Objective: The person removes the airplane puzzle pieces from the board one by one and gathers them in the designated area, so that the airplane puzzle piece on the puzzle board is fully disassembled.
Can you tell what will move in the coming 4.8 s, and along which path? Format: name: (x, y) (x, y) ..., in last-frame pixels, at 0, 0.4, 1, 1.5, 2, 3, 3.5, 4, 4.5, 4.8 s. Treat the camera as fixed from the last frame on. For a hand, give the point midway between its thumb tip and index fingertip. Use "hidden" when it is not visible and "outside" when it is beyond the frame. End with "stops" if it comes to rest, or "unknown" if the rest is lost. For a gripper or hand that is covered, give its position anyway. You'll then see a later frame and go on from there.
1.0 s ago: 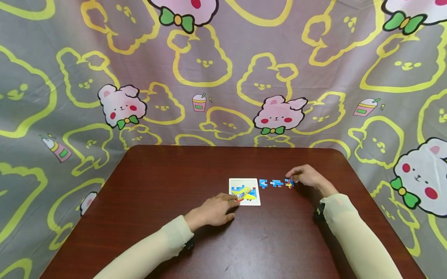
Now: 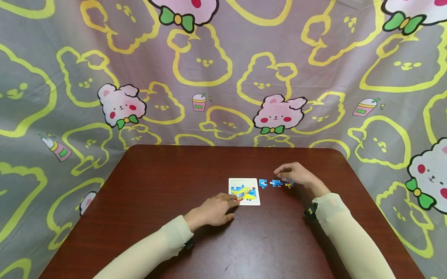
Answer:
right hand: (277, 175) (270, 175) (258, 177) (247, 180) (239, 183) stops

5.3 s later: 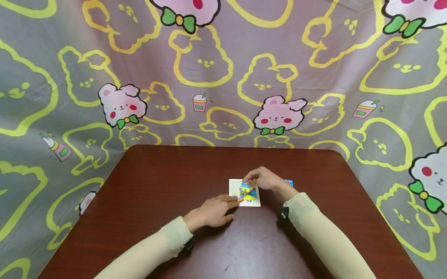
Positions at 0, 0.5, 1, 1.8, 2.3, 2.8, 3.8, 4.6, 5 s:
blue edge puzzle piece with yellow wing: (246, 188) (253, 187) (261, 189) (264, 194) stops
right hand: (246, 184) (254, 184) (262, 187) (265, 191) (266, 191) (262, 187) (246, 185) stops

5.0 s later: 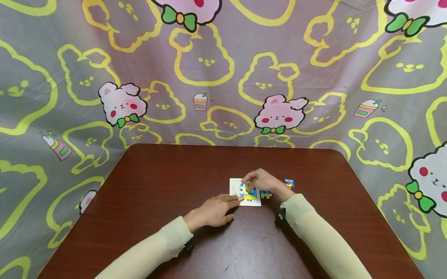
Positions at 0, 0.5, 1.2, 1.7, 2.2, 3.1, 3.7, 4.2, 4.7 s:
mostly yellow puzzle piece with fuselage: (244, 189) (244, 189) (244, 188) (247, 187) (255, 187) (270, 190) (277, 192) stops
right hand: (244, 185) (244, 186) (244, 185) (248, 182) (256, 183) (271, 185) (278, 187) stops

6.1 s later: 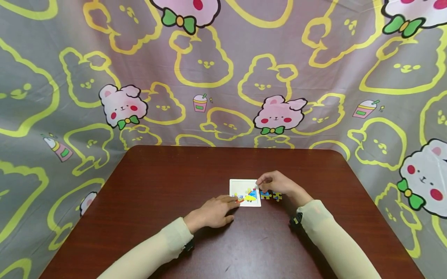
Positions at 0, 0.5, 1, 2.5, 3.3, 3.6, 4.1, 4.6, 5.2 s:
blue and yellow edge puzzle piece: (252, 192) (252, 192) (252, 192) (254, 191) (262, 192) (264, 191) (267, 192) (270, 192) (278, 194)
right hand: (258, 187) (253, 187) (251, 187) (254, 187) (263, 187) (265, 187) (267, 188) (271, 188) (279, 190)

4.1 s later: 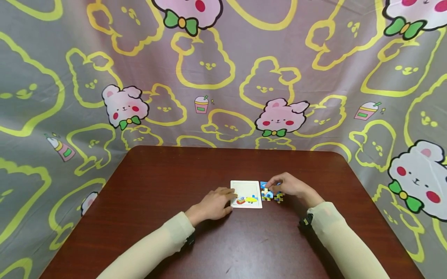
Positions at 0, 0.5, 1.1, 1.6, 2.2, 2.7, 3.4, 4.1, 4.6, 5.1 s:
blue and yellow edge puzzle piece: (267, 194) (271, 193) (279, 195) (286, 196) (292, 197) stops
right hand: (268, 189) (272, 190) (280, 191) (287, 192) (293, 193) (294, 193) (289, 191) (273, 189) (262, 190) (252, 192)

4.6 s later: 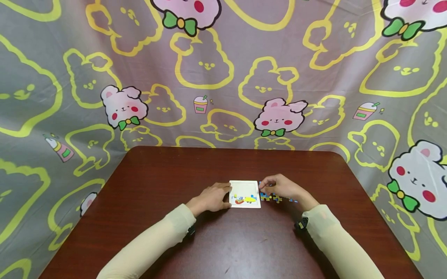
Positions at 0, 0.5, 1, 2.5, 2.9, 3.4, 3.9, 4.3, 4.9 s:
right hand: (261, 190) (251, 191) (243, 193) (237, 196) (239, 197) (238, 196) (237, 197) (237, 195) (247, 194)

